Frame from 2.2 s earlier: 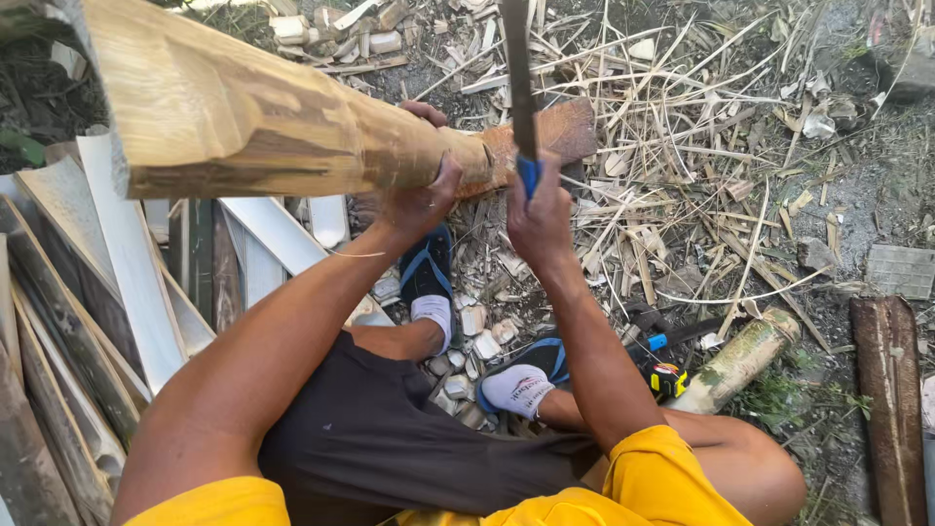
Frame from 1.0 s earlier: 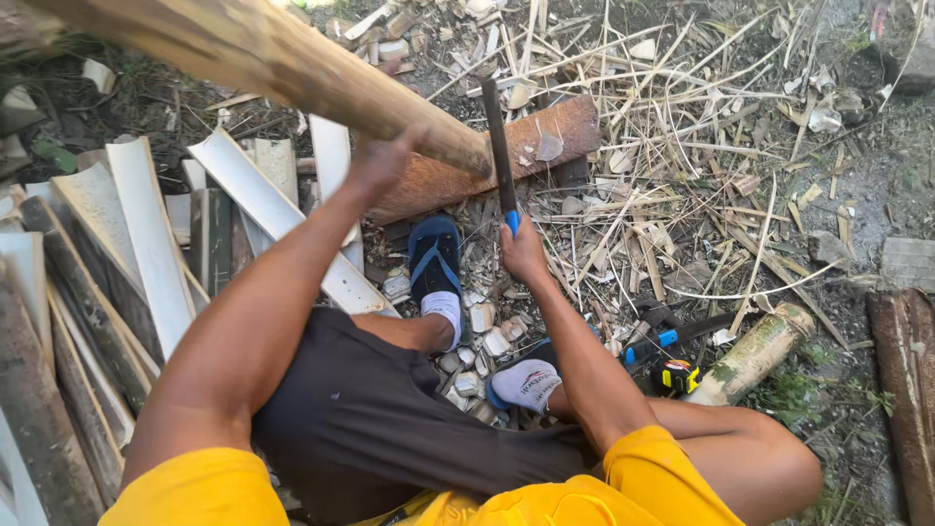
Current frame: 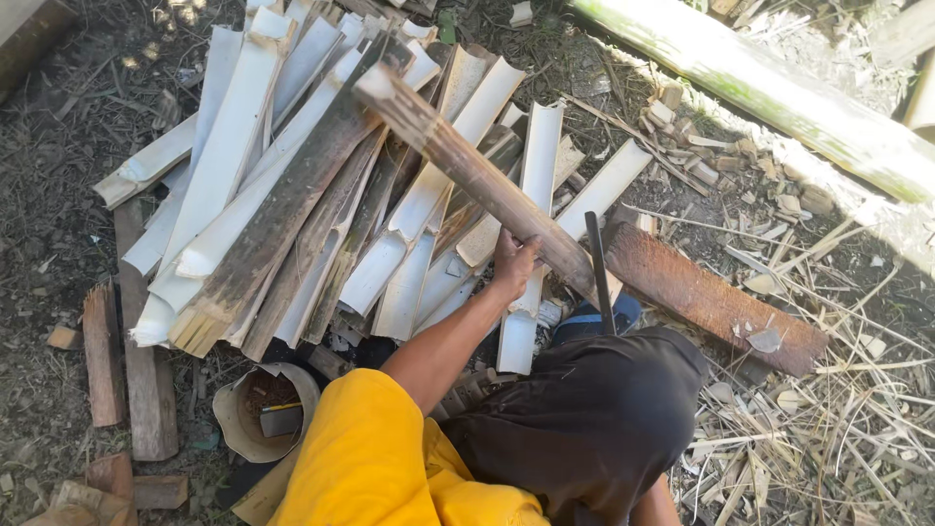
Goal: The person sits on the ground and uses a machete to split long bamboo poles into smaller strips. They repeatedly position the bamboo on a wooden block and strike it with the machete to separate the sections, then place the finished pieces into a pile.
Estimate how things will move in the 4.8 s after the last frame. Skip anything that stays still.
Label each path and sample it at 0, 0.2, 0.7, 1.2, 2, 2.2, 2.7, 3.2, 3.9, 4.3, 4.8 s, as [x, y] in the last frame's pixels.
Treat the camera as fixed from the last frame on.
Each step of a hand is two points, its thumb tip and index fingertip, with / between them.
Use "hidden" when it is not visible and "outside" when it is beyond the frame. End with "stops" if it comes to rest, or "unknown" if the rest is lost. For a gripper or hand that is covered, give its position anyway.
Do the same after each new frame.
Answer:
machete with blue handle: [600, 275] [612, 255] [620, 259] [638, 287] [680, 338] [691, 370] [755, 421] [882, 315] [888, 304] [825, 309] [795, 323]
tan-brown split bamboo piece: [475, 178] [461, 119] outside outside outside hidden hidden hidden hidden hidden hidden
green-backed split bamboo piece: [535, 219] [535, 219] [535, 219] [555, 228] [621, 188] [722, 198] outside outside outside outside hidden
left hand: [541, 238]/[525, 220] [516, 171]/[492, 149] [514, 211]/[505, 208] [542, 264]/[510, 235] [581, 226]/[573, 201] [663, 212]/[652, 174] [908, 271]/[891, 206] unknown
right hand: [622, 396]/[624, 398] [615, 375]/[618, 377] [600, 371]/[600, 372] [622, 411]/[619, 411] [646, 403]/[645, 402] [651, 422]/[649, 425] [681, 453]/[684, 455] [769, 406]/[804, 398] [790, 399]/[813, 396] [763, 385]/[792, 385] [756, 371]/[766, 374]

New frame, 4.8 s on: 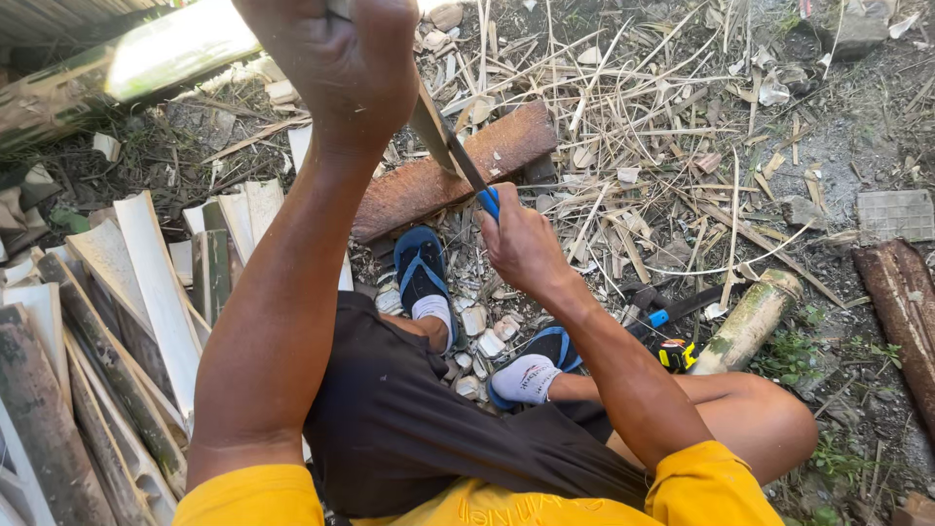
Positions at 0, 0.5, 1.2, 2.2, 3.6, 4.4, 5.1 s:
machete with blue handle: [462, 158] [465, 158] [457, 88] [482, 170] [404, 133] [438, 131] [428, 115]
green-backed split bamboo piece: hidden hidden [414, 105] [433, 93] [429, 151] [419, 148] [425, 101]
right hand: [484, 215]/[495, 205] [480, 206]/[495, 200] [476, 183]/[488, 171] [500, 239]/[511, 234] [468, 240]/[488, 207] [469, 221]/[487, 206] [471, 225]/[485, 203]

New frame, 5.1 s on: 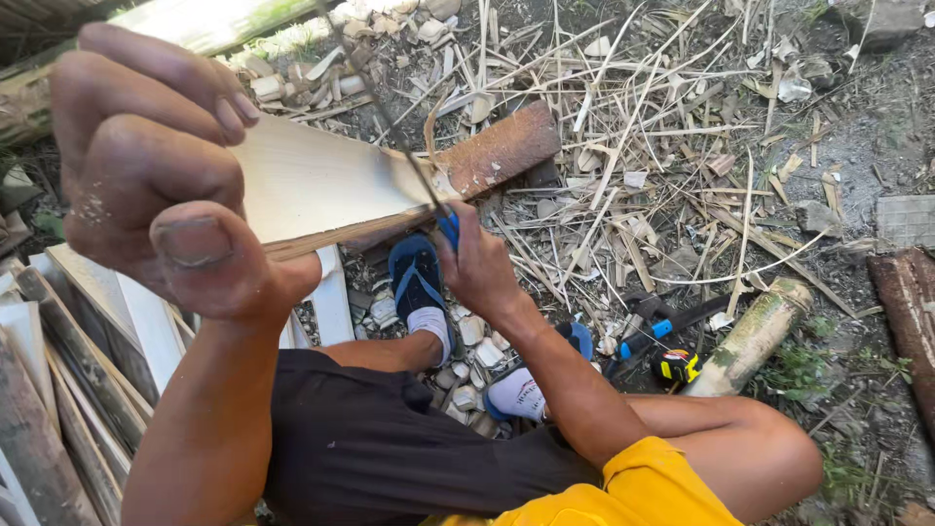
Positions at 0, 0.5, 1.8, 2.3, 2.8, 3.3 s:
machete with blue handle: [392, 129] [442, 171] [431, 165] [413, 172] [427, 147] [410, 141]
green-backed split bamboo piece: [314, 183] [310, 193] [293, 158] [272, 193] [263, 197] [258, 196]
left hand: [266, 232]/[251, 197] [207, 225]/[252, 183] [156, 90]/[198, 58] [159, 132]/[256, 112] [140, 144]/[232, 111] [118, 153]/[201, 101]
right hand: [443, 241]/[457, 218] [466, 237]/[482, 230] [481, 261]/[483, 273] [467, 278]/[467, 279] [474, 253]/[480, 266] [452, 249]/[456, 253]

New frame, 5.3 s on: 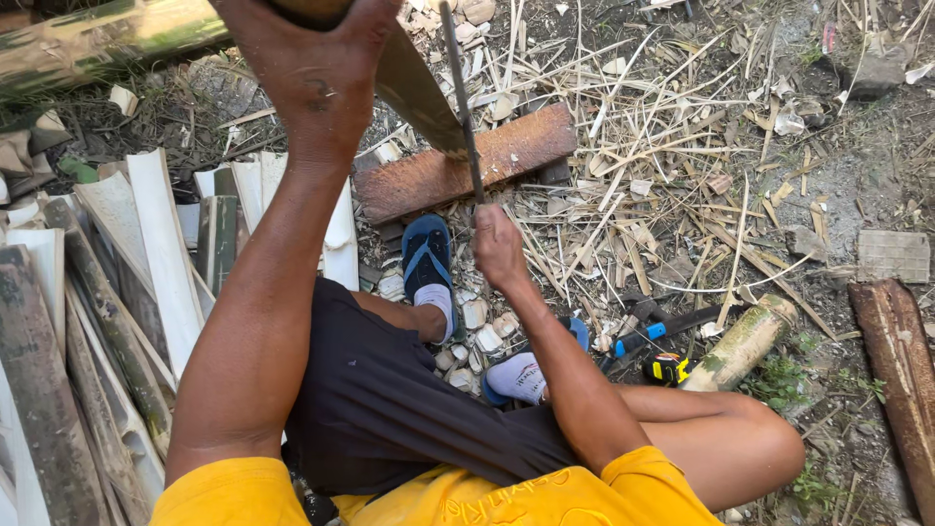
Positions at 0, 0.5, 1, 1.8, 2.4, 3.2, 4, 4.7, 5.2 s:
machete with blue handle: [463, 110] [461, 125] [509, 180] [536, 99] [489, 87] [571, 65] [474, 131] [475, 114] [478, 140]
green-backed split bamboo piece: [405, 80] [399, 62] [386, 48] [317, 82] [302, 83] [300, 89] [306, 82] [303, 92] [326, 72]
left hand: [382, 13]/outside outside [419, 73]/[403, 42] [435, 127]/[397, 78] [439, 131]/[408, 82] [449, 136]/[413, 86] [451, 138]/[416, 86] [445, 141]/[414, 89] [428, 130]/[393, 79]
right hand: [485, 209]/[480, 231] [485, 219]/[487, 224] [519, 240]/[513, 259] [533, 184]/[536, 164] [500, 168]/[504, 168] [530, 146]/[534, 137] [491, 204]/[504, 198] [497, 195]/[511, 186] [491, 211]/[500, 206]

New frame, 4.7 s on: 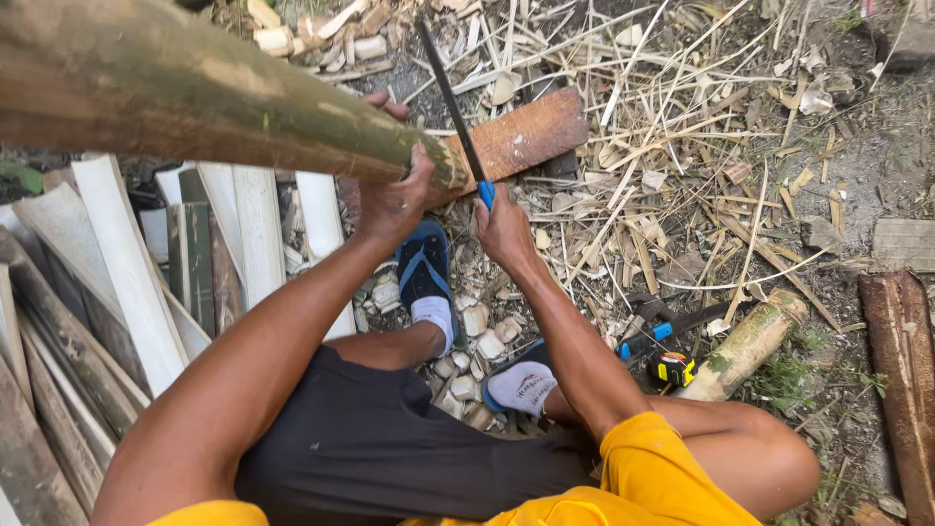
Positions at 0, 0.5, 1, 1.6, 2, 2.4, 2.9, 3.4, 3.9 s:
machete with blue handle: [454, 114] [459, 139] [492, 191] [487, 198] [486, 186] [399, 97] [435, 138] [431, 138] [451, 160]
green-backed split bamboo piece: [256, 102] [284, 75] outside [399, 42] [381, 63] [336, 88] [334, 80] [342, 69] [359, 90]
left hand: [421, 152]/[383, 98] [402, 138]/[361, 82] outside [396, 48]/[383, 12] [357, 22]/outside [251, 22]/outside [261, 24]/outside [264, 7]/outside [277, 3]/outside
right hand: [478, 200]/[493, 191] [473, 214]/[483, 208] [497, 261]/[506, 259] [491, 271]/[506, 260] [491, 244]/[497, 253] [423, 213]/[427, 203] [442, 191]/[442, 196] [444, 206]/[448, 203] [464, 243]/[463, 244]

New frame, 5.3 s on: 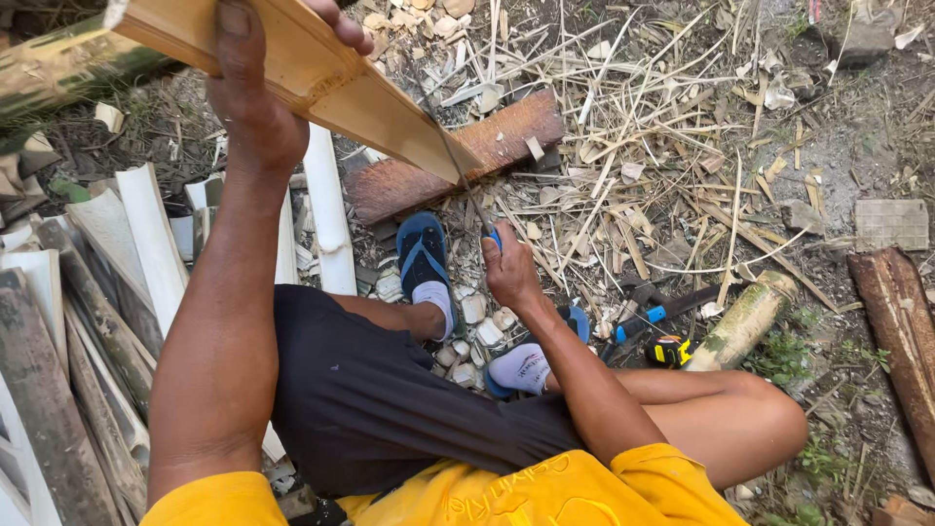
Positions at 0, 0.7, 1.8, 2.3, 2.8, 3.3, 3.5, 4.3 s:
machete with blue handle: [457, 164] [402, 121] [482, 211] [467, 166] [468, 135] [478, 153] [473, 163] [490, 171]
green-backed split bamboo piece: [343, 91] [335, 101] [311, 97] [367, 48] [390, 70] [400, 79] [400, 78] [294, 86]
left hand: [235, 33]/[317, 23] [332, 79]/[233, 2] [344, 91]/[263, 21] [412, 56]/outside [387, 10]/outside [392, 31]/outside [398, 28]/outside [387, 113]/[346, 63]
right hand: [491, 238]/[492, 242] [447, 234]/[455, 202] [480, 235]/[489, 222] [479, 242]/[489, 235] [469, 212]/[482, 204] [485, 223]/[493, 219] [486, 239]/[493, 230] [499, 239]/[506, 231]

